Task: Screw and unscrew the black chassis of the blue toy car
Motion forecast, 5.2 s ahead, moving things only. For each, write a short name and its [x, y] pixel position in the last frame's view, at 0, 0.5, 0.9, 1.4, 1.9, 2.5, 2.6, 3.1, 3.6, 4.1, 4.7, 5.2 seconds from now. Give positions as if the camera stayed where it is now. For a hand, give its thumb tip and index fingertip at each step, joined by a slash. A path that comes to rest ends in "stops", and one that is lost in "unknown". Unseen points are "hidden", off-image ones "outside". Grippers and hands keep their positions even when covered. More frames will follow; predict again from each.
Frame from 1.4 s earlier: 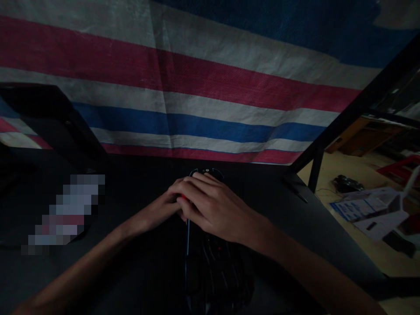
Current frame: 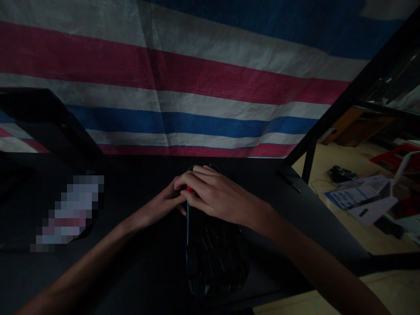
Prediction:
red-handled screwdriver: [189, 190] [192, 190] [191, 192] [195, 196] [198, 190] [194, 193] [193, 194] [209, 188] [247, 192] [247, 196] [248, 205] [248, 205]
left hand: [192, 196]/[194, 186] [194, 195]/[197, 177] [194, 194]/[197, 179] [193, 197]/[194, 184] [195, 194]/[195, 178] [193, 196]/[196, 179] [192, 196]/[196, 180] [196, 190]/[195, 173] stops
right hand: [181, 195]/[177, 194] [185, 198]/[176, 197] [187, 199]/[179, 198] [191, 198]/[181, 204] [191, 198]/[184, 198] [183, 195]/[181, 197] [182, 195]/[180, 198] [212, 181]/[205, 185] [245, 194]/[241, 191] [195, 176]/[210, 164] [185, 178]/[205, 162] [185, 179]/[204, 163]

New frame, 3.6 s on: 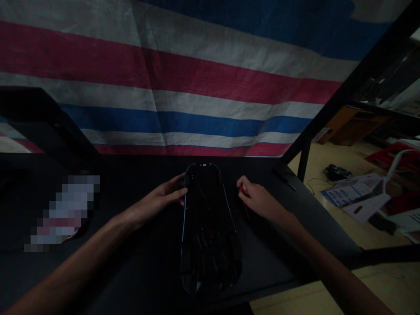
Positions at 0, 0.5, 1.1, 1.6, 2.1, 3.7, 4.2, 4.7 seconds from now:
red-handled screwdriver: [241, 191] [241, 194] [241, 202] [241, 202] [241, 202] hidden hidden hidden
black toy car chassis: [209, 226] [209, 225] [208, 226] [209, 228] [207, 241] [254, 215] [246, 220] [248, 216]
blue toy car body: [184, 221] [184, 222] [185, 225] [185, 228] [185, 232] [204, 225] [201, 220] [203, 220]
right hand: [240, 193]/[237, 190] [190, 175]/[206, 163] [181, 177]/[201, 161] [180, 178]/[200, 163] [176, 215]/[190, 173] [260, 191]/[255, 193] [253, 193]/[246, 189] [250, 187]/[242, 184]

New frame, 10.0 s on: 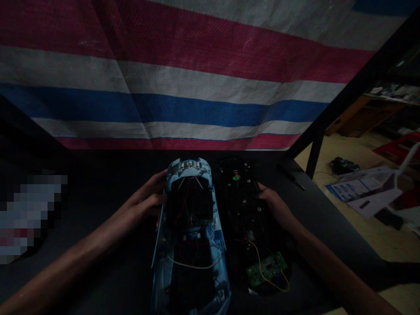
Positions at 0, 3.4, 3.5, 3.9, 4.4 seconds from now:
black toy car chassis: [249, 222] [259, 215] [262, 215] [268, 222] hidden
right hand: [255, 196]/[240, 187] [259, 192]/[254, 192] [263, 188]/[255, 194] [272, 193]/[258, 189] unknown

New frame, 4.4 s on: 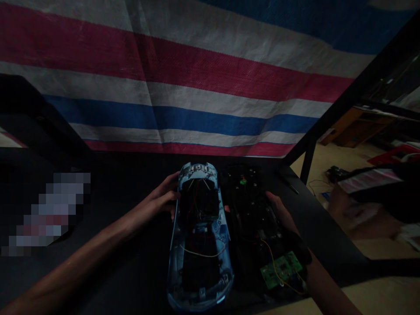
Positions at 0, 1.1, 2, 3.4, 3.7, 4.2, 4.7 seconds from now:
black toy car chassis: hidden [257, 227] hidden [204, 234] [203, 227] [199, 218] [202, 221]
blue toy car body: [199, 230] [200, 231] [197, 252] [179, 227] [177, 222] [176, 214] [176, 215]

